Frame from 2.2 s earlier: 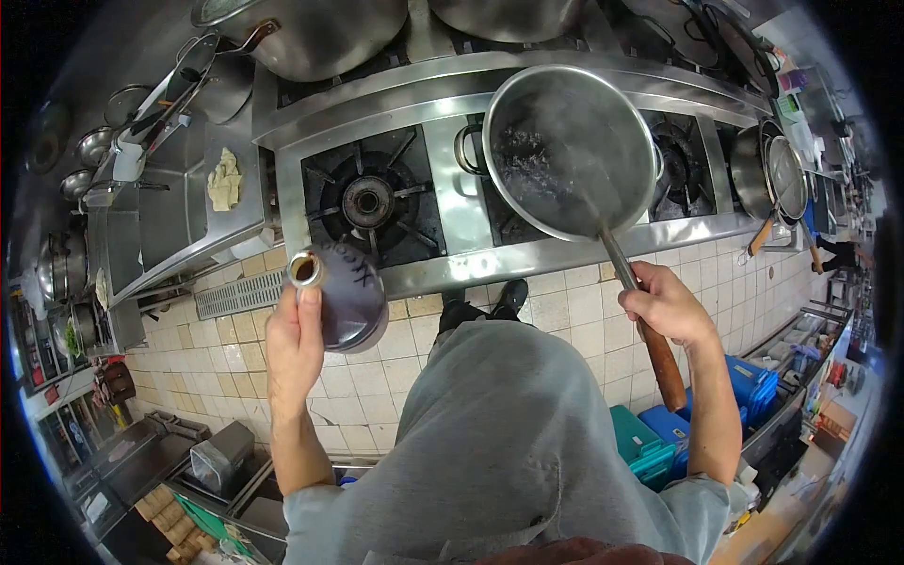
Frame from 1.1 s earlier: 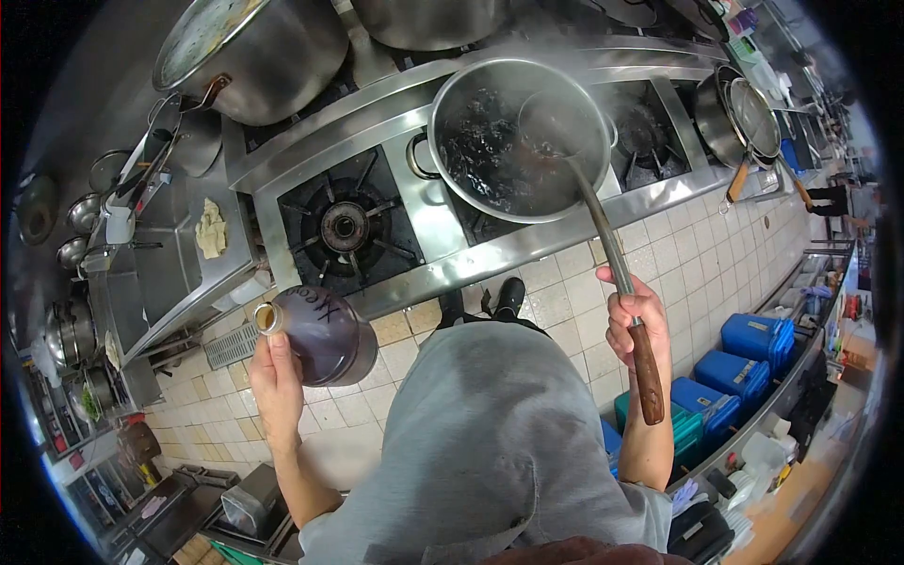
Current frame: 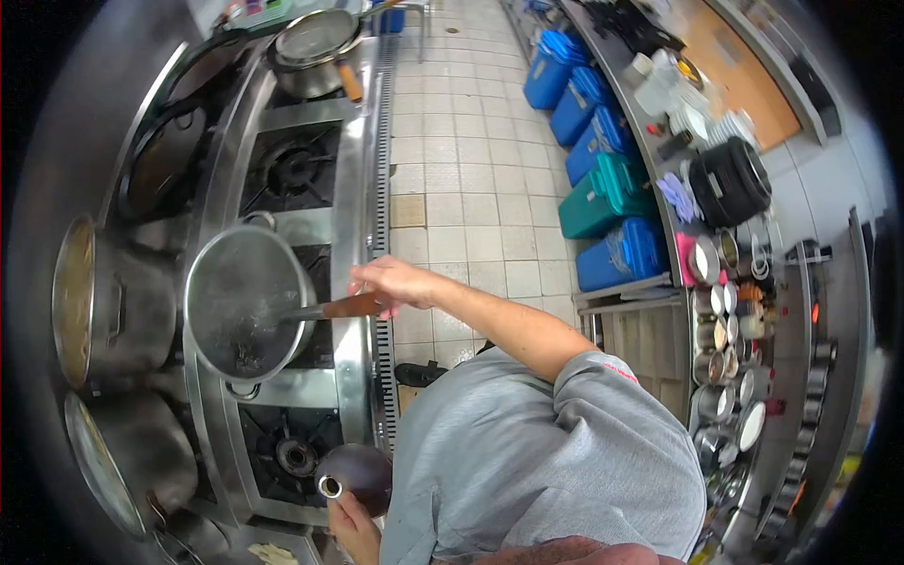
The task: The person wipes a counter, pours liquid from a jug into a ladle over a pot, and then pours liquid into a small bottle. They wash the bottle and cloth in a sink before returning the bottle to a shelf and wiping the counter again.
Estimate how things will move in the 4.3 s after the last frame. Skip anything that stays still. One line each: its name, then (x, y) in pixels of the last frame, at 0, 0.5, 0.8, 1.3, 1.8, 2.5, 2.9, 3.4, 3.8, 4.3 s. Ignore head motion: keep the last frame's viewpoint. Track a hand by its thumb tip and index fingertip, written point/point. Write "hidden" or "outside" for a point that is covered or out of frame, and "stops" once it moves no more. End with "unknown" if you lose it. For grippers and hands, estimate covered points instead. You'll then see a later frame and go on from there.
large jug of dark sauce: (356, 479) (449, 371) (512, 278) (502, 155) (535, 78) (547, 46) (545, 40) (551, 32) (558, 31) (565, 36)
metal ladle with wooden handle: (311, 312) (336, 282) (336, 282) hidden hidden hidden hidden hidden hidden hidden
red jug cap: (653, 129) (653, 129) (653, 129) (653, 129) (653, 129) (648, 131) (648, 128) (647, 126) (639, 100) (593, 27)
left hand: (342, 495)/(349, 495) (416, 374)/(419, 392) (479, 258)/(479, 283) (491, 142)/(483, 154) (533, 74)/(523, 74) (542, 40)/(536, 38) (545, 39)/(536, 37) (558, 34)/(544, 33) (565, 29)/(554, 31) (584, 37)/(571, 39)
right hand: (354, 271)/(355, 294) (561, 233)/(556, 240) (617, 223)/(611, 227) (610, 163)/(604, 165) (633, 140)/(634, 141) (643, 137)/(648, 131) (643, 132)/(649, 128) (643, 128)/(648, 124) (635, 102)/(636, 100) (593, 34)/(588, 25)

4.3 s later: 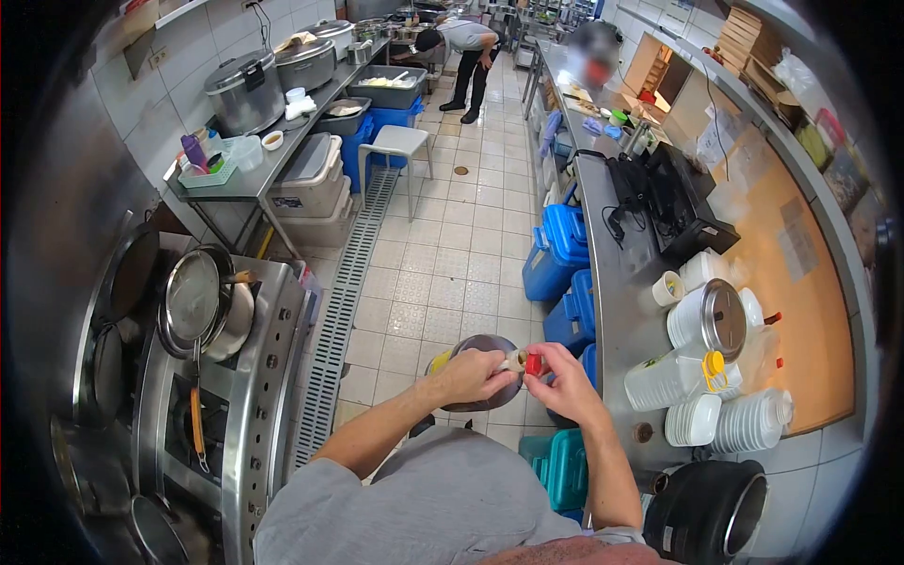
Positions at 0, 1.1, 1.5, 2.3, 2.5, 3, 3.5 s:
large jug of dark sauce: (477, 373) (456, 375) (451, 372) (445, 368) (444, 368) (456, 371) (464, 359)
red jug cap: (534, 364) (515, 368) (512, 369) (495, 366) (494, 367) (489, 372) (486, 347)
left hand: (514, 378)/(491, 375) (503, 386)/(484, 382) (498, 388)/(479, 382) (487, 384)/(466, 377) (484, 382)/(463, 375) (477, 386)/(455, 376) (479, 364)/(460, 360)
right hand: (530, 377)/(530, 350) (511, 379)/(525, 366) (513, 383)/(525, 369) (490, 378)/(504, 367) (495, 381)/(510, 369) (484, 388)/(503, 379) (545, 375)/(553, 367)

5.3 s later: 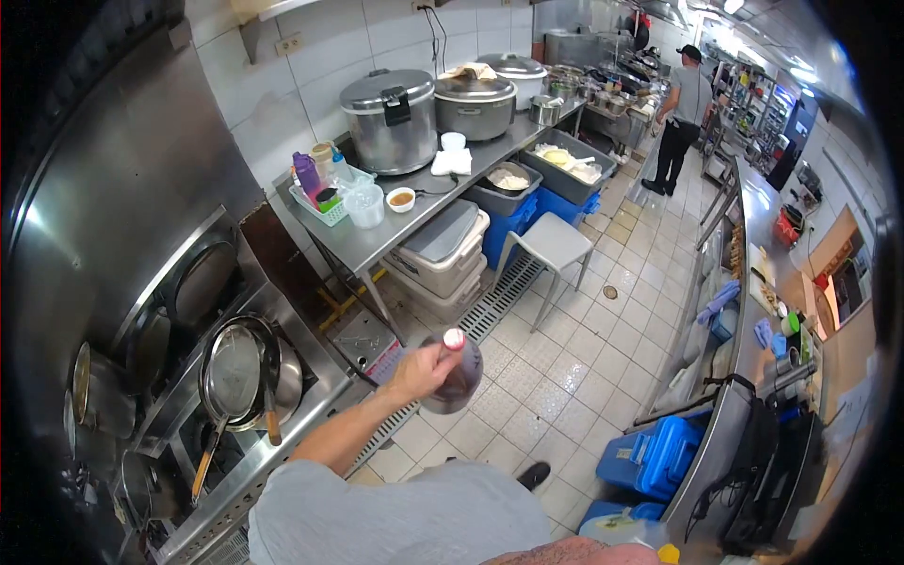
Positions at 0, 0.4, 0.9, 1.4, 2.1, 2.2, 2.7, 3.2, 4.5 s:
large jug of dark sauce: hidden (483, 305) (470, 241) (486, 147) (490, 126) (492, 129) (489, 129) (464, 137) (460, 138)
red jug cap: hidden (479, 256) (466, 192) (482, 109) (484, 98) (488, 102) (487, 107) (458, 114) (453, 112)
clear plastic jug with yellow cap: hidden (650, 442) (652, 306) (631, 246) (620, 191) (614, 179) (577, 161) (569, 156) (557, 98)

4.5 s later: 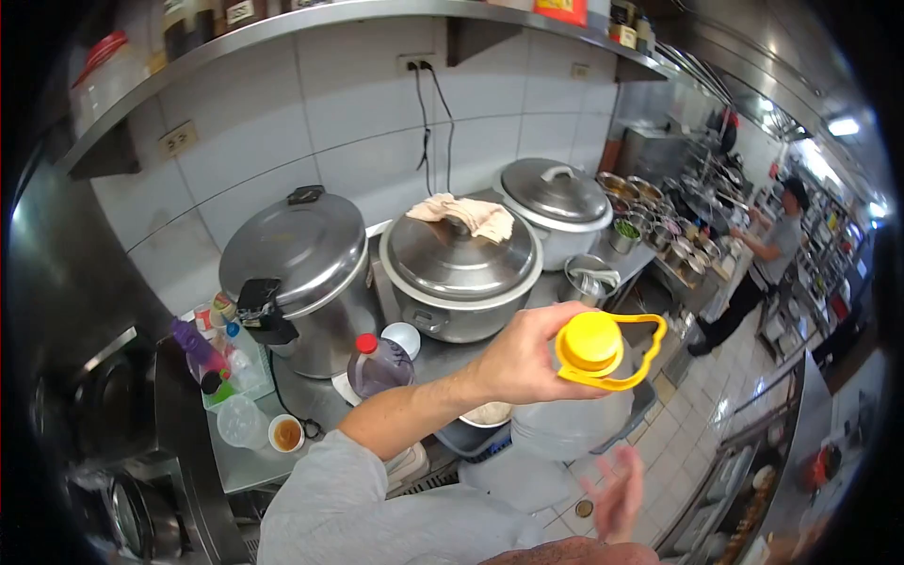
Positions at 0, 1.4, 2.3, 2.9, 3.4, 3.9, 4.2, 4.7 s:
large jug of dark sauce: (380, 371) (380, 371) (380, 371) (380, 371) (380, 371) (380, 371) (380, 371) (397, 378)
red jug cap: (367, 343) (367, 343) (367, 343) (367, 343) (367, 343) (367, 343) (367, 343) (396, 353)
clear plastic jug with yellow cap: (573, 404) (588, 376) (419, 91) (367, 15) outside hidden hidden hidden
left hand: (599, 392)/(604, 323) (540, 469)/(510, 332) (374, 98)/(389, 80) unknown
right hand: (634, 475)/(636, 448) (606, 451)/(577, 419) (533, 397)/(560, 353) unknown

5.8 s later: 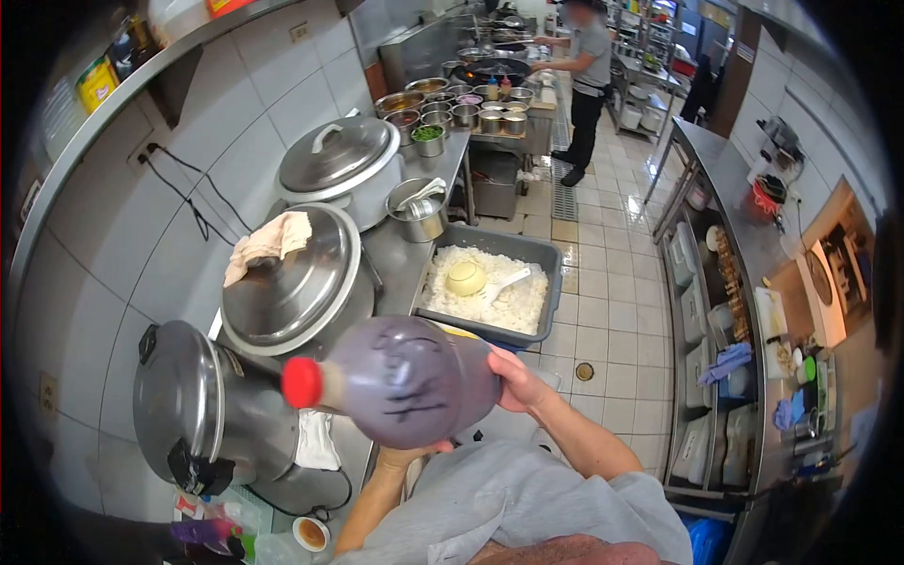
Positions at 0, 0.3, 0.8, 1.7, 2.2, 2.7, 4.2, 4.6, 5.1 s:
large jug of dark sauce: (407, 381) (330, 365) (196, 312) (80, 104) hidden hidden hidden hidden hidden
red jug cap: (301, 381) (187, 351) (91, 333) hidden hidden hidden hidden hidden hidden
left hand: (448, 448)/(409, 387) (362, 437)/(355, 384) (184, 395)/(187, 326) unknown
right hand: (493, 353)/(457, 344) (442, 366)/(414, 327) (418, 391)/(407, 282) (548, 314)/(545, 294) (515, 331)/(523, 318) unknown

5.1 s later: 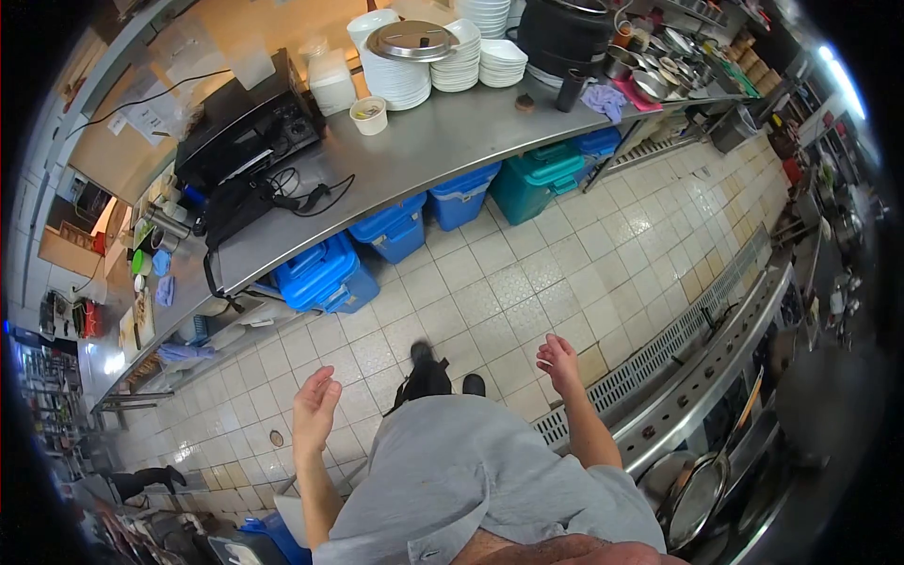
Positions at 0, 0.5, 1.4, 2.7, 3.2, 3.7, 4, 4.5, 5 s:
dark squeeze bottle: (569, 90) (569, 90) (569, 90) (569, 90) (570, 90) (632, 83) (668, 107) (697, 123) (711, 157)
brown nozzle cap of squeeze bottle: (524, 103) (524, 103) (525, 102) (577, 75) (572, 86) (636, 80) (671, 98) (711, 100) (746, 120)
left hand: (338, 384)/(332, 370) (411, 192)/(406, 182) (530, 113)/(514, 95) (579, 82)/(576, 65) (580, 97)/(572, 78) (640, 90)/(638, 75) (680, 98)/(683, 88) (708, 110)/(721, 101) (744, 118)/(769, 124)
right hand: (549, 336)/(545, 338) (545, 293)/(555, 288) (651, 246)/(654, 248) (624, 218)/(631, 222) (628, 199)/(635, 205) (659, 144)/(638, 145) (688, 139)/(660, 115) (700, 152)/(684, 135) (719, 174)/(711, 156)

